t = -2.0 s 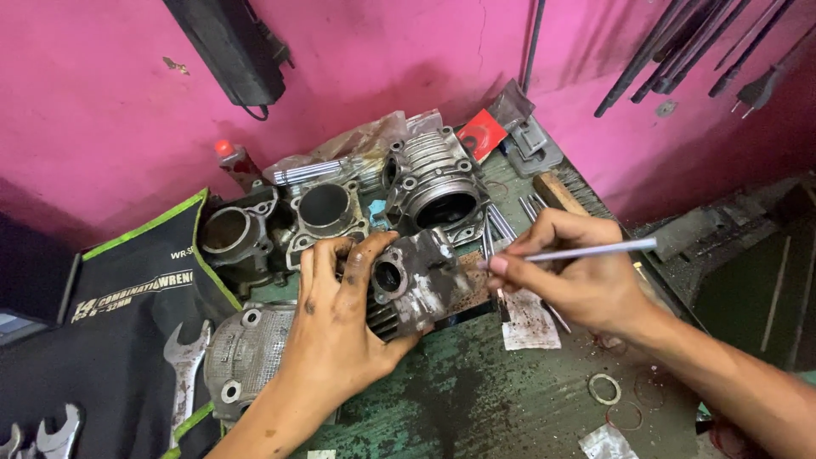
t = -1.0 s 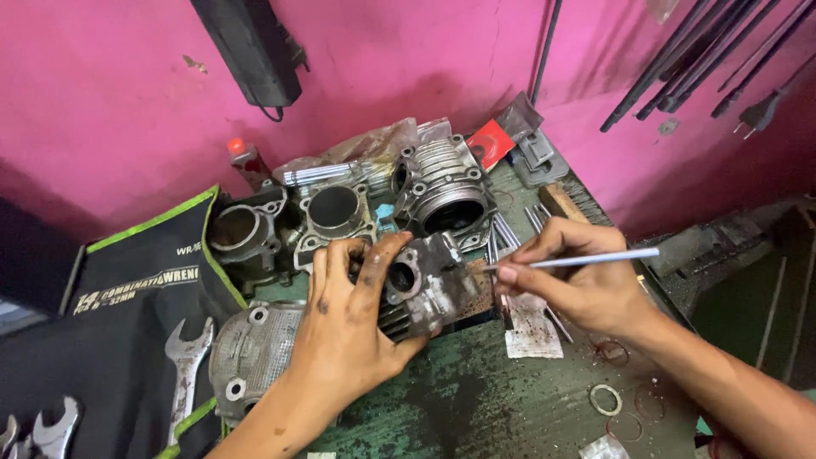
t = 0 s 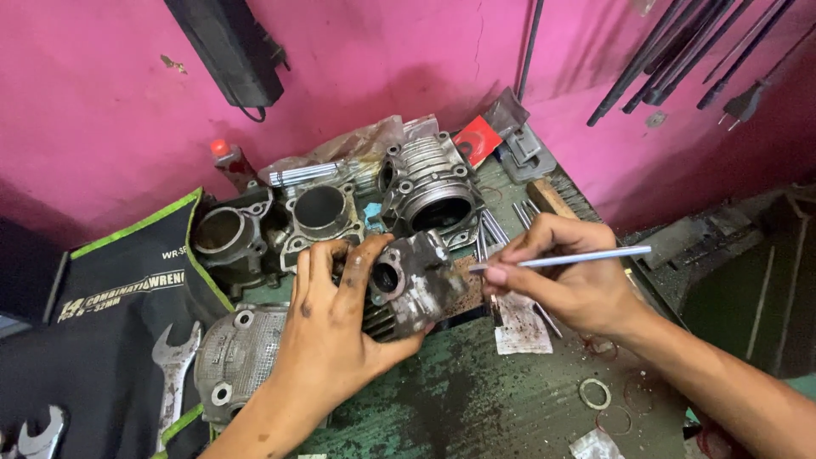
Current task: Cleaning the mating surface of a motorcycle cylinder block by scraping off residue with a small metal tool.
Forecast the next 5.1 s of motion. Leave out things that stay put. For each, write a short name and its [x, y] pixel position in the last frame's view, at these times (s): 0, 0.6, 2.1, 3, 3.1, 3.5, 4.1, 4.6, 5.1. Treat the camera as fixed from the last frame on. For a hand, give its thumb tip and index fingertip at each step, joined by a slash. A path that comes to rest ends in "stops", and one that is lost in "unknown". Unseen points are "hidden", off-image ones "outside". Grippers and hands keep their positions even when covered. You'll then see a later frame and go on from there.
thin silver metal tool with brass tip: [556, 260] [544, 271] [540, 271] [539, 288] [539, 270] [539, 293] [537, 275] stops
right hand: [491, 274]/[516, 270] [479, 286]/[498, 280] [479, 277]/[508, 276] [482, 298]/[517, 298] [479, 275]/[504, 276] [481, 307]/[514, 300] [482, 281]/[509, 283] [482, 281]/[510, 285] [479, 282]/[499, 284]

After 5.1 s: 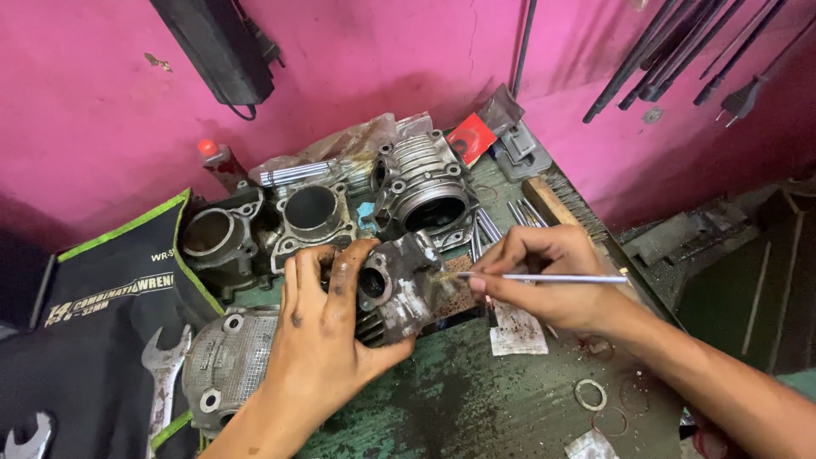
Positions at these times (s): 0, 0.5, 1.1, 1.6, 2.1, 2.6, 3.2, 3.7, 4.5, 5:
thin silver metal tool with brass tip: [533, 278] [533, 275] [537, 293] [537, 287] [537, 279] [542, 280] [537, 294] [537, 297] [541, 310] [537, 309]
right hand: [472, 284]/[492, 286] [474, 281]/[494, 283] [474, 302]/[499, 306] [477, 300]/[497, 298] [475, 288]/[497, 287] [477, 286]/[501, 288] [480, 306]/[507, 305] [479, 306]/[513, 305] [483, 314]/[513, 316] [482, 312]/[511, 315]

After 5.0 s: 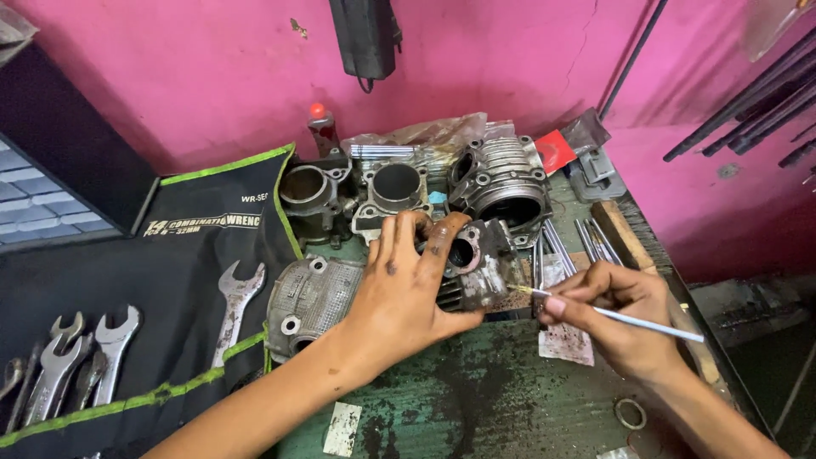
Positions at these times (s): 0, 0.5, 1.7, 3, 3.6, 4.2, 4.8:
right hand: [548, 305]/[577, 313] [551, 310]/[584, 318] [552, 293]/[572, 301] [550, 306]/[576, 312] [547, 300]/[574, 310] [543, 287]/[562, 293] [539, 306]/[574, 319]

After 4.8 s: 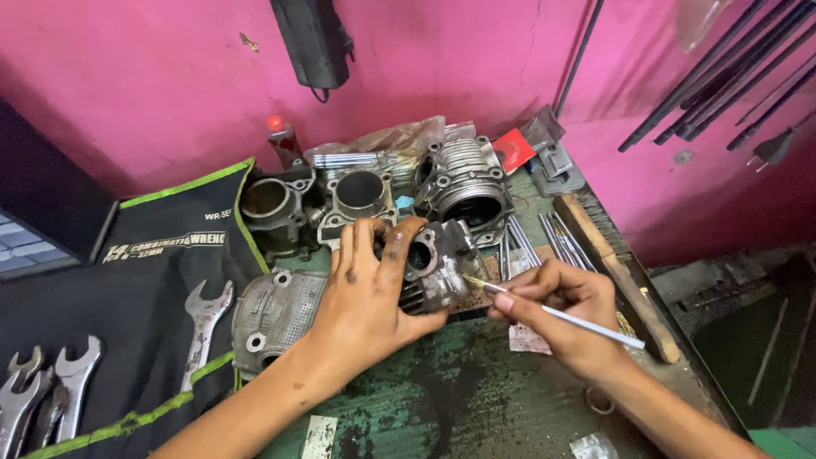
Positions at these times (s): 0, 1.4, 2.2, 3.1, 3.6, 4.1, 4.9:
thin silver metal tool with brass tip: [555, 312] [556, 296] [559, 298] [568, 316] [563, 321] [544, 325] [549, 316]
right hand: [499, 302]/[533, 311] [501, 287]/[524, 291] [500, 284]/[523, 287] [539, 298]/[519, 294] [530, 298]/[536, 335] [526, 307]/[529, 337] [529, 295]/[538, 328]

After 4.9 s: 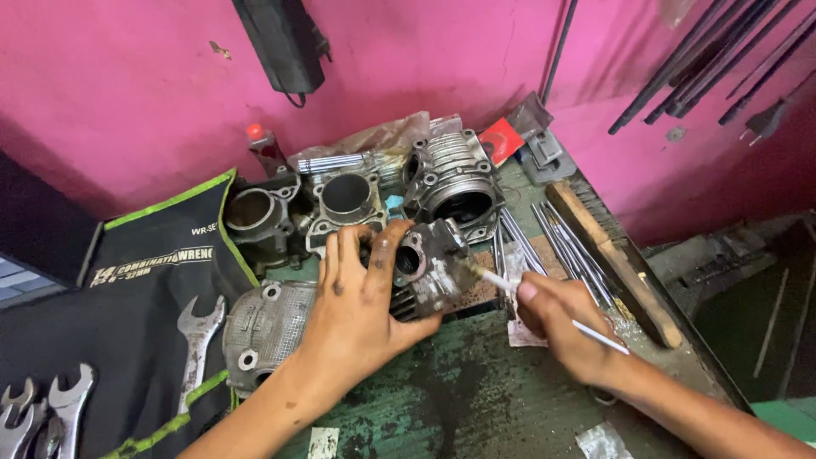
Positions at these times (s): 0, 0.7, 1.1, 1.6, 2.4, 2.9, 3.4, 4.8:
thin silver metal tool with brass tip: [546, 310] [555, 315] [557, 324] [558, 321] [552, 337] [556, 335] [557, 331] [550, 329]
right hand: [524, 290]/[535, 323] [531, 296]/[539, 331] [528, 307]/[541, 342] [532, 300]/[541, 334] [527, 320]/[541, 350] [530, 314]/[545, 349] [528, 310]/[545, 344] [520, 309]/[538, 345]

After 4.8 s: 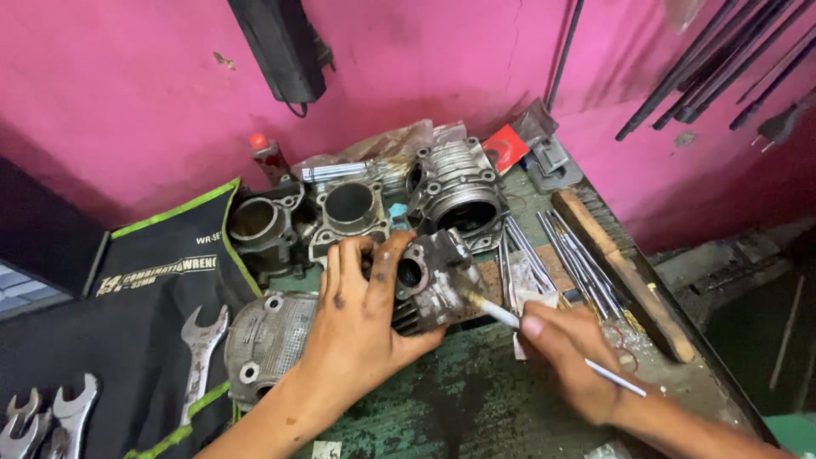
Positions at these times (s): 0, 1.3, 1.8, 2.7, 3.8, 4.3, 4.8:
thin silver metal tool with brass tip: [556, 344] [580, 290] [553, 300] [559, 242] [573, 245] [567, 260] [565, 259]
right hand: [525, 323]/[544, 360] [555, 267]/[552, 303] [513, 295]/[513, 282] [484, 256]/[494, 244] [495, 248]/[510, 242] [487, 260]/[503, 253] [490, 258]/[504, 250]

